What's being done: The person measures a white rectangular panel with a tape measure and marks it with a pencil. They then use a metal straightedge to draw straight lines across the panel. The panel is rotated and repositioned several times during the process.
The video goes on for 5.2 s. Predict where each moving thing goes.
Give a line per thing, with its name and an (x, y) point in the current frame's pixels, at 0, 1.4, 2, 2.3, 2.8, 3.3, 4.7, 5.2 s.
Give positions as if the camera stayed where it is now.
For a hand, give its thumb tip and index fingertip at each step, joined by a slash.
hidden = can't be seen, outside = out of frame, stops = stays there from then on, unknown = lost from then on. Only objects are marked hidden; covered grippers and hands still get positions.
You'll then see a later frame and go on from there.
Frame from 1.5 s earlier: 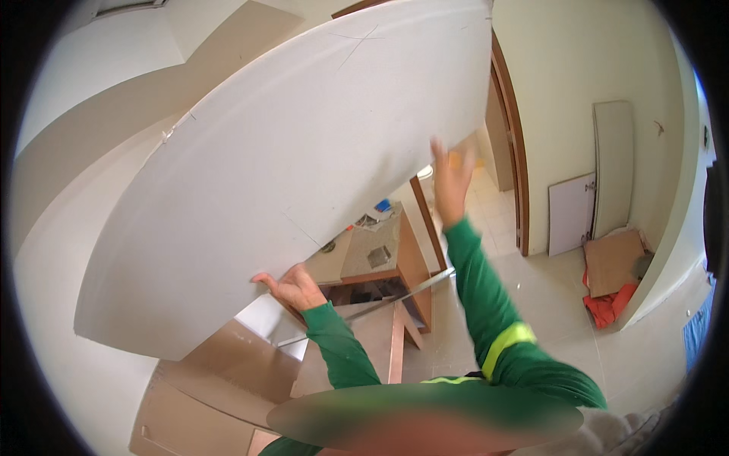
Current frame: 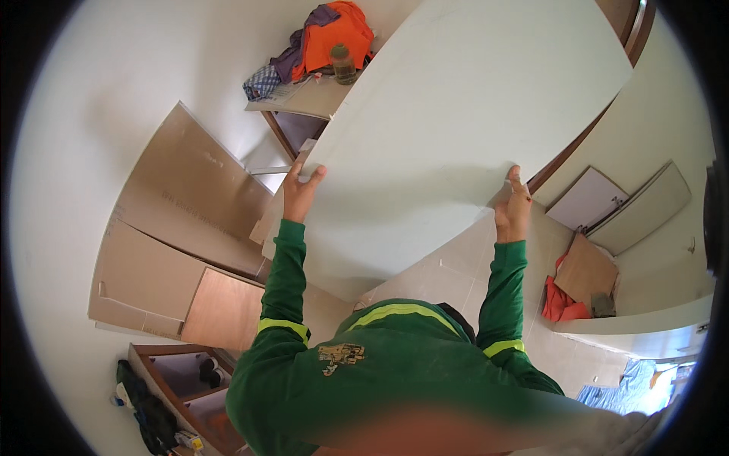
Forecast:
white rectangular panel: (439, 142) outside outside outside (480, 13) (339, 129) (334, 267) (343, 259)
yellow pencil: (526, 192) (678, 129) (683, 138) (697, 148) hidden (455, 209) hidden hidden
left hand: (323, 167)/(315, 161) (337, 73)/(337, 65) (348, 72)/(350, 64) (345, 72)/(348, 63) (316, 89)/(315, 80) (177, 236)/(185, 228) (259, 258)/(261, 273) (270, 254)/(261, 258)
right hand: (516, 169)/(510, 174) (672, 73)/(655, 60) (680, 86)/(665, 74) unknown

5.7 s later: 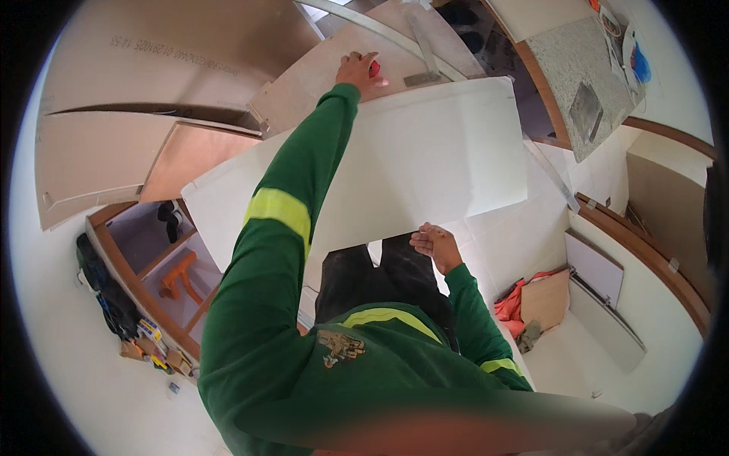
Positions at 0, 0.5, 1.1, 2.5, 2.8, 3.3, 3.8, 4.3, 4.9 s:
white rectangular panel: (382, 165) (356, 172) stops
red tape measure: (372, 68) (414, 199) (336, 195) (311, 148) (344, 199) (329, 237) stops
yellow pencil: hidden (440, 202) hidden (442, 171) (439, 196) (469, 198) (468, 190) (473, 193) (332, 222)
left hand: (383, 78)/(373, 52) (412, 177)/(416, 186) (343, 198)/(341, 198) (326, 145)/(320, 147) (355, 198)/(348, 198) (343, 232)/(332, 233) (340, 234)/(327, 234) (340, 233)/(334, 232) (319, 220)/(321, 216)
right hand: (428, 226)/(421, 230) (427, 195)/(424, 190) (457, 160)/(452, 161) (428, 170)/(427, 163) (423, 192)/(424, 186) (451, 196)/(451, 191) (452, 189)/(451, 183) (457, 190)/(457, 185) (317, 222)/(324, 212)

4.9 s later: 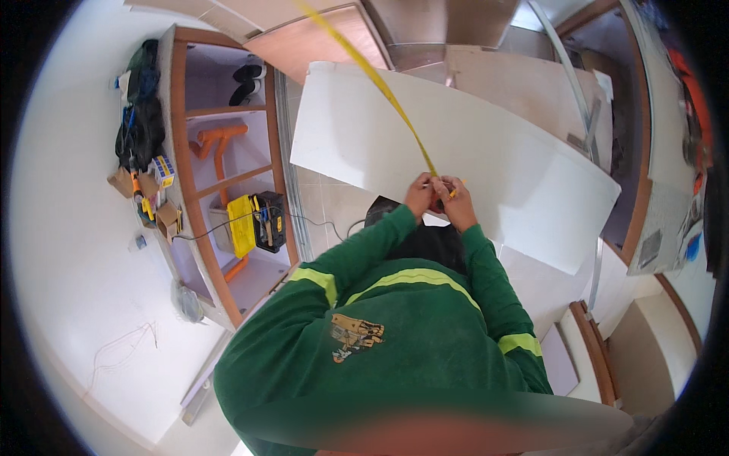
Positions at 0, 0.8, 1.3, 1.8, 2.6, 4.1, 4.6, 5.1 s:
red tape measure: (437, 201) (503, 148) (510, 128) (521, 135) (548, 156) (547, 162) stops
yellow pencil: (452, 192) (507, 142) (515, 129) (540, 132) (562, 153) (494, 136) stops
left hand: (434, 180)/(436, 179) (347, 76)/(351, 79) (362, 74)/(366, 78) (491, 131)/(494, 124) (517, 138)/(525, 135) (528, 151)/(531, 143) stops
right hand: (443, 183)/(449, 179) (504, 141)/(499, 145) (502, 122)/(511, 130) (517, 129)/(532, 132) (538, 149)/(553, 152) (490, 135)/(490, 128) stops

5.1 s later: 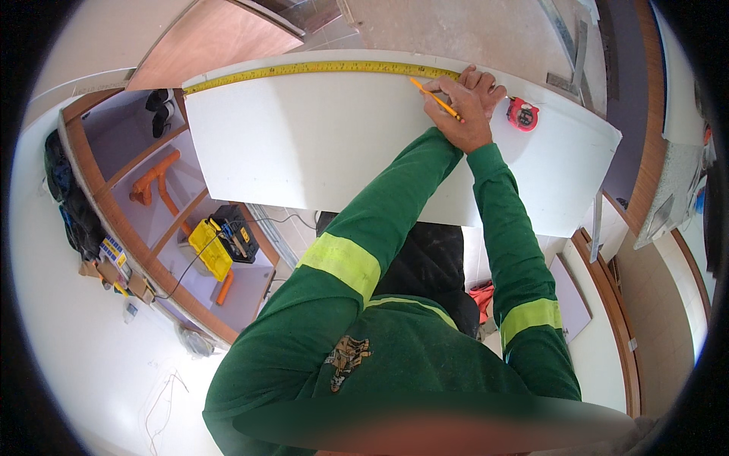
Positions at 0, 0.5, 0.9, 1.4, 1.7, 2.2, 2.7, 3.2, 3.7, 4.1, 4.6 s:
red tape measure: (523, 114) (523, 113) (522, 114) (511, 105) (451, 137) (451, 244) (422, 177) (437, 183) (442, 160) (484, 145) (482, 155)
yellow pencil: (435, 99) (434, 99) (454, 101) (510, 99) (449, 135) (452, 238) (426, 173) (440, 179) (447, 153) (491, 142) (485, 149)
left hand: (492, 101)/(496, 93) (492, 101)/(495, 93) (490, 100)/(497, 89) (437, 80)/(439, 74) (331, 109)/(334, 106) (383, 188)/(387, 190) (303, 153)/(312, 151) (284, 138)/(291, 135) (290, 128)/(295, 122) (399, 167)/(401, 144) (459, 178)/(453, 141)
right hand: (430, 101)/(430, 91) (429, 102)/(428, 90) (447, 97)/(447, 85) (498, 100)/(503, 91) (448, 154)/(449, 136) (445, 233)/(447, 232) (419, 179)/(425, 173) (430, 180)/(437, 178) (436, 156)/(443, 152) (477, 139)/(487, 140) (474, 150)/(482, 146)

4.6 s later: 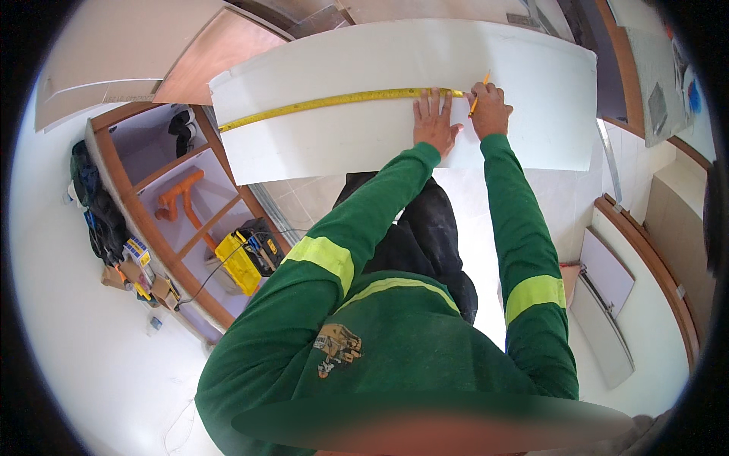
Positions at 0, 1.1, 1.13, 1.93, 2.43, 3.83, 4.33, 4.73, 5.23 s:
white rectangular panel: (404, 100) (404, 100) (404, 100) (404, 100) (404, 100) (404, 100) (404, 100) (404, 100) (449, 104)
red tape measure: (476, 99) hidden hidden hidden (465, 101) (383, 121) outside stops
yellow pencil: (478, 95) (424, 110) (424, 110) (424, 111) (473, 98) (387, 130) (459, 3) (484, 5) (599, 169)
right hand: (468, 97)/(475, 93) (418, 112)/(417, 102) (418, 112)/(417, 102) (417, 112)/(416, 102) (459, 106)/(461, 89) (381, 127)/(385, 124) outside outside (588, 163)/(598, 158)

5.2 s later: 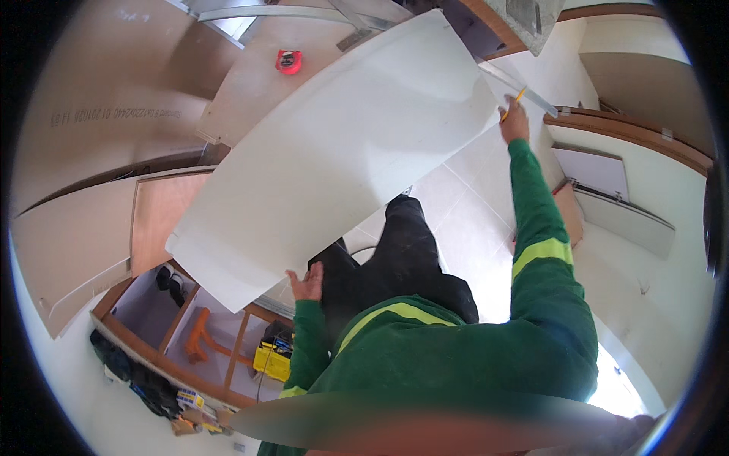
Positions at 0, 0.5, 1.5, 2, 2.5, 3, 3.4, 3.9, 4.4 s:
white rectangular panel: (347, 154) (352, 136) (329, 190) (327, 145) (301, 189) stops
yellow pencil: (514, 105) (509, 80) (558, 182) (578, 206) (459, 249) (392, 283) (370, 257) (356, 248) (355, 250)
long metal straightedge: (387, 26) (373, 32) (469, 104) (503, 91) (356, 156) (321, 217) (313, 205) (312, 197) (307, 200)
left hand: (285, 270)/(309, 267) (305, 242)/(316, 230) (267, 262)/(274, 251) (299, 237)/(306, 221) (332, 229)/(338, 228) (273, 167)/(245, 140) (262, 155)/(230, 127) (244, 107)/(237, 108) (237, 114)/(236, 114)
right hand: (501, 108)/(507, 96) (503, 92)/(505, 81) (549, 192)/(554, 181) (562, 210)/(568, 202) (438, 256)/(450, 252) (375, 285)/(387, 280) (351, 266)/(363, 251) (342, 257)/(346, 235) (345, 260)/(345, 235)

